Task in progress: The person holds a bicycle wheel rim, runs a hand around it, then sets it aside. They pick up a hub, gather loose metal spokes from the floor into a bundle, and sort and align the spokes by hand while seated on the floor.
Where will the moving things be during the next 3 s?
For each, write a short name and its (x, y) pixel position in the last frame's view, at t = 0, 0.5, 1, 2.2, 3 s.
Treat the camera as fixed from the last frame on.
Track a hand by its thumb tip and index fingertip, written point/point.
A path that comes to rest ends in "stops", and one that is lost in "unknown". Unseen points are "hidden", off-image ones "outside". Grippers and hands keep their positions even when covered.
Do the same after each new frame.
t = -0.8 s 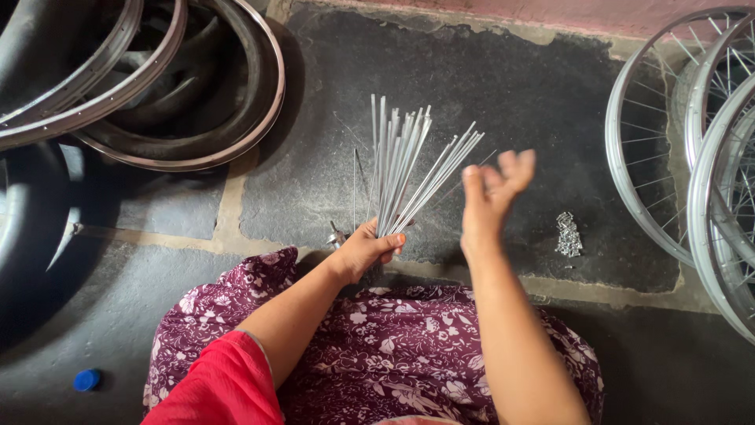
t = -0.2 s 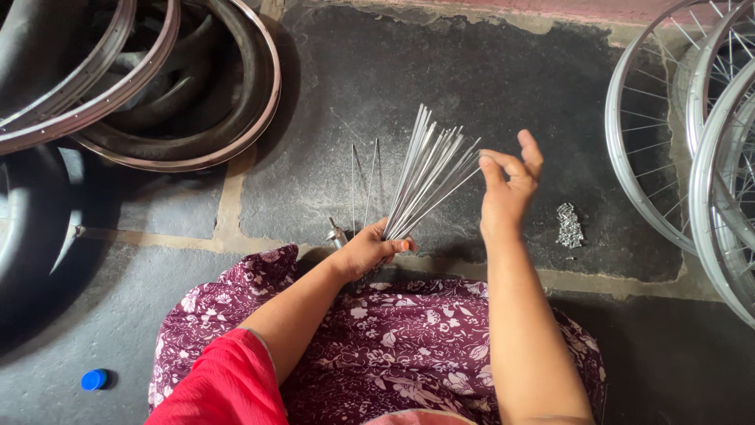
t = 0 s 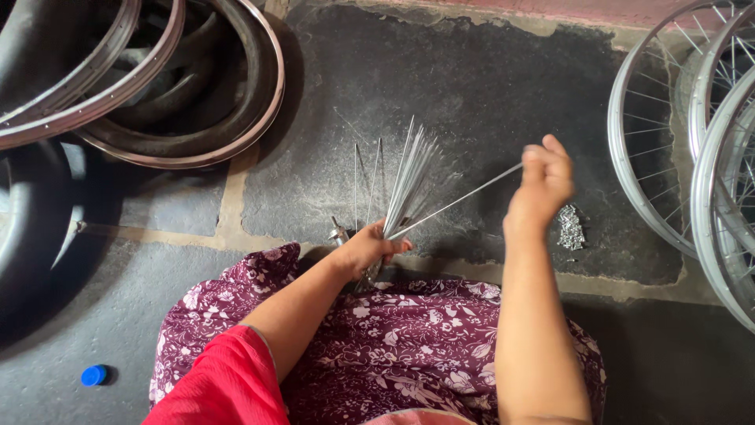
bundle of metal spokes: (405, 192) (397, 209) (400, 197) (412, 177) (411, 179)
left hand: (404, 246)/(406, 228) (396, 227)/(399, 233) (398, 231)/(397, 226) stops
right hand: (530, 151)/(531, 148) (434, 207)/(435, 203) (403, 227)/(393, 214) (472, 159)/(473, 163) (489, 156)/(487, 155)

